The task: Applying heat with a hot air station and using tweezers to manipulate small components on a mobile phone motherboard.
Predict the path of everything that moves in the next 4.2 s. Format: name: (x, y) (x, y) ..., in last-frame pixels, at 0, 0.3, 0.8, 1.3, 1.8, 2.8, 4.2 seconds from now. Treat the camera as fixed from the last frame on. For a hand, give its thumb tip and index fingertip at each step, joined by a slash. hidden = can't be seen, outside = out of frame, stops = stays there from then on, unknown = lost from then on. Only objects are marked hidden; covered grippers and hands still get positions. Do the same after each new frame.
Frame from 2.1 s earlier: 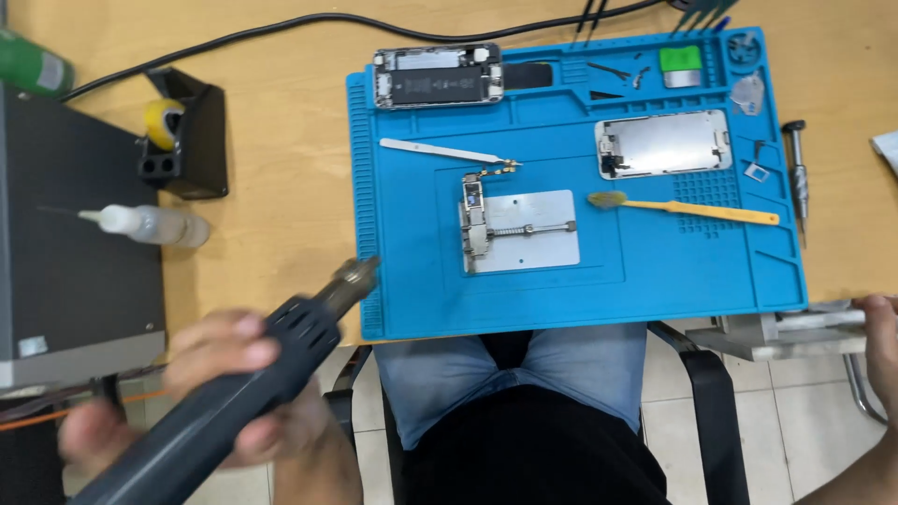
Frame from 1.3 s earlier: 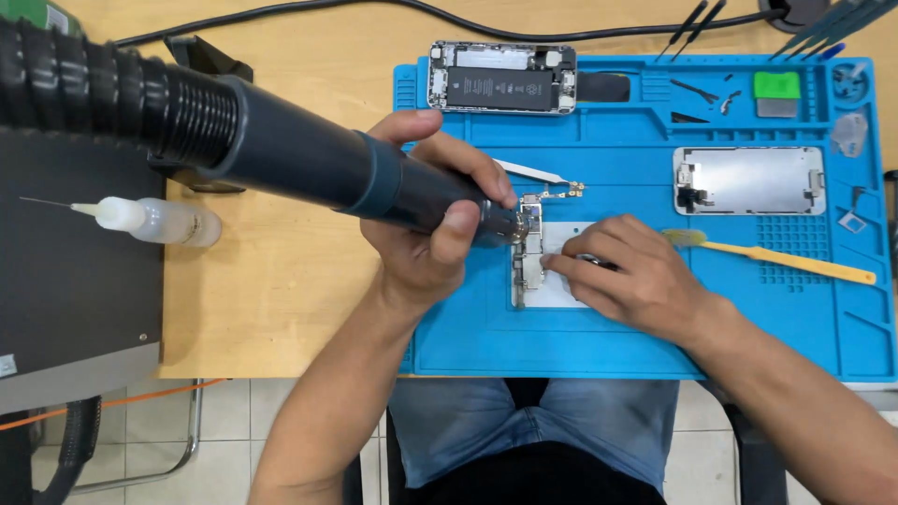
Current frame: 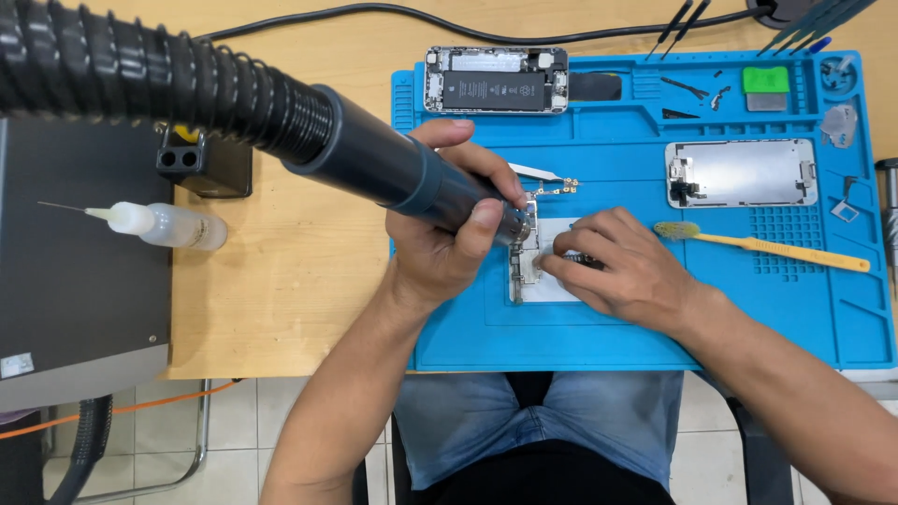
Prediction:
dark hot air gun handle: (410, 174) (393, 150) (360, 115) (361, 130) (304, 181) (293, 155) (427, 167)
silver metal tweezers: (525, 171) (525, 171) (525, 171) hidden hidden (594, 95) (697, 166)
yellow toothbrush: (763, 245) (763, 245) (811, 232) (801, 228) stops
left hand: (497, 202)/(466, 136) (486, 175)/(449, 107) (432, 156)/(379, 50) (432, 171)/(383, 75) (397, 205)/(339, 120) (375, 180)/(329, 100) (490, 208)/(463, 120)
right hand: (556, 268)/(546, 257) (726, 226)/(731, 206) (770, 235)/(782, 197) (524, 145)/(515, 143) (493, 166)/(493, 163) (586, 138)/(597, 144) (671, 185)/(652, 181)

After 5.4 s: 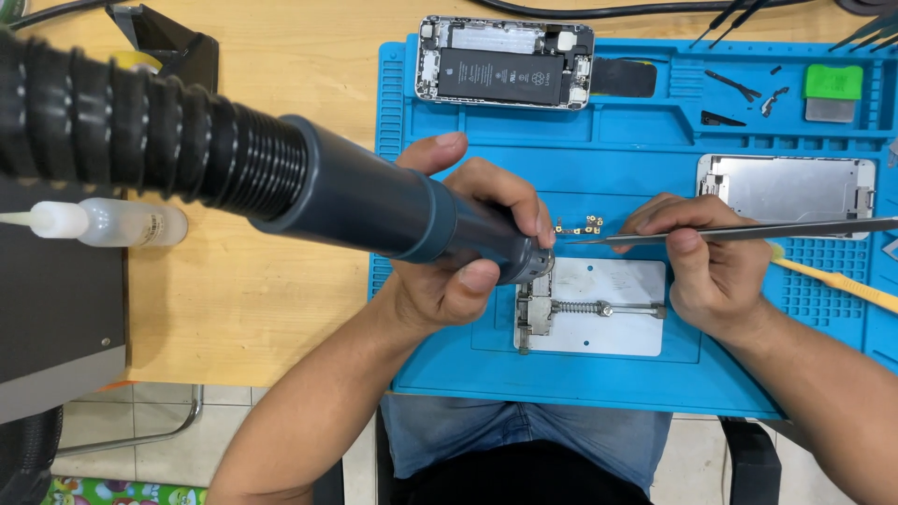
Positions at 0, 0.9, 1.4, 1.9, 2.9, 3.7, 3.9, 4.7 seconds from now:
dark hot air gun handle: (414, 217) (413, 202) (410, 205) (418, 202) (418, 203) (399, 198) (408, 201) (409, 193)
silver metal tweezers: (737, 233) (727, 239) (721, 240) (720, 240) (709, 247) (712, 249) (705, 251) (701, 250)
left hand: (490, 267)/(459, 153) (488, 258)/(463, 142) (493, 249)/(451, 138) (496, 258)/(469, 140) (495, 263)/(472, 143) (486, 254)/(453, 138) (490, 258)/(461, 140) (493, 254)/(464, 133)
right hand: (679, 237)/(650, 227) (664, 242)/(639, 231) (657, 240)/(633, 230) (655, 243)/(631, 232) (645, 249)/(624, 235) (648, 252)/(626, 240) (641, 253)/(621, 240) (633, 252)/(613, 238)

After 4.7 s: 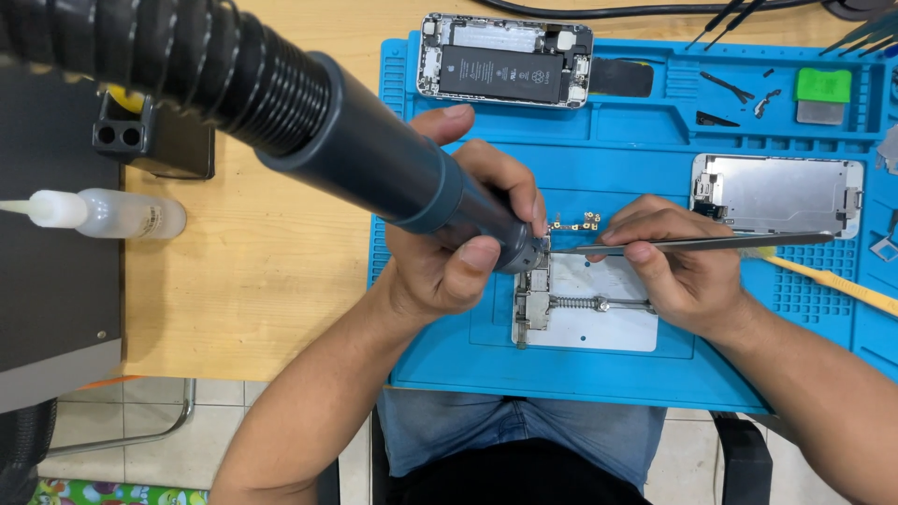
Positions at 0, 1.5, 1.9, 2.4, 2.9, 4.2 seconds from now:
dark hot air gun handle: (413, 182) (397, 192) (404, 184) (412, 192) (405, 178) (394, 175)
left hand: (494, 243)/(467, 125) (485, 241)/(444, 127) (487, 242)/(460, 129) (492, 246)/(466, 131) (487, 232)/(458, 117) (479, 234)/(448, 121)
right hand: (629, 247)/(610, 234) (641, 238)/(621, 230) (632, 248)/(611, 237) (627, 248)/(608, 237) (625, 247)/(606, 237) (664, 234)/(638, 201)

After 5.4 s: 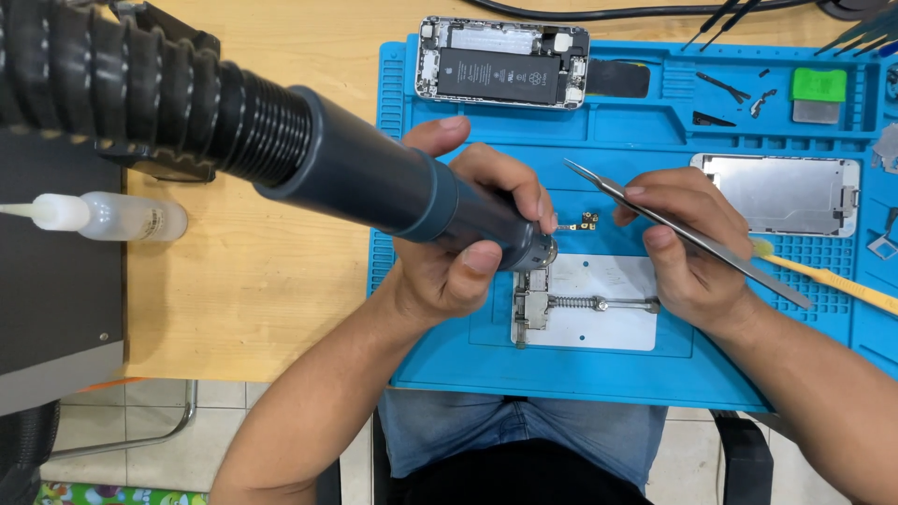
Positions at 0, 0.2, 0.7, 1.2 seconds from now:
silver metal tweezers: (688, 234) (681, 231) (665, 223) (647, 218)
left hand: (491, 248)/(463, 136) (490, 236)/(454, 125) (493, 256)/(467, 142) (479, 234)/(446, 125)
right hand: (653, 230)/(631, 196) (649, 225)/(630, 193) (641, 203)/(622, 189) (649, 209)/(620, 201)

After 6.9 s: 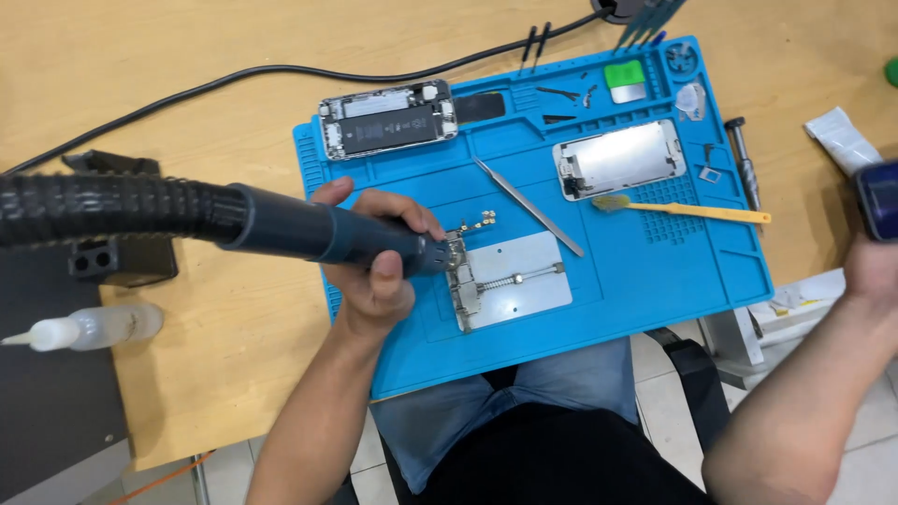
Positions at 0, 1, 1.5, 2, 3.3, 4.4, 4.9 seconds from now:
smartphone in dark case: hidden hidden hidden outside (890, 187) outside outside

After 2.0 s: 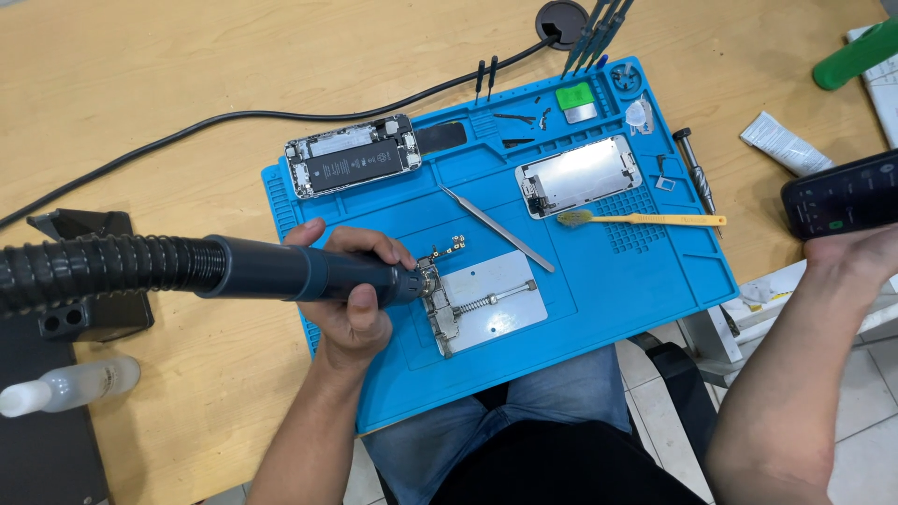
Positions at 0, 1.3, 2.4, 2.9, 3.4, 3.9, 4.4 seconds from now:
smartphone in dark case: (847, 196) (834, 179) (848, 192) (842, 182) (842, 186) (840, 180) (846, 196)
left hand: (367, 286)/(321, 226) (352, 285)/(308, 231) (361, 283)/(317, 227) (356, 283)/(305, 229) (350, 283)/(297, 232) (353, 280)/(303, 230) (357, 278)/(308, 228)
right hand: outside/(893, 139) (819, 200)/(850, 174) (862, 181)/(863, 177) (851, 204)/(859, 176) (880, 185)/(849, 168) (855, 195)/(853, 173) (852, 186)/(860, 181)

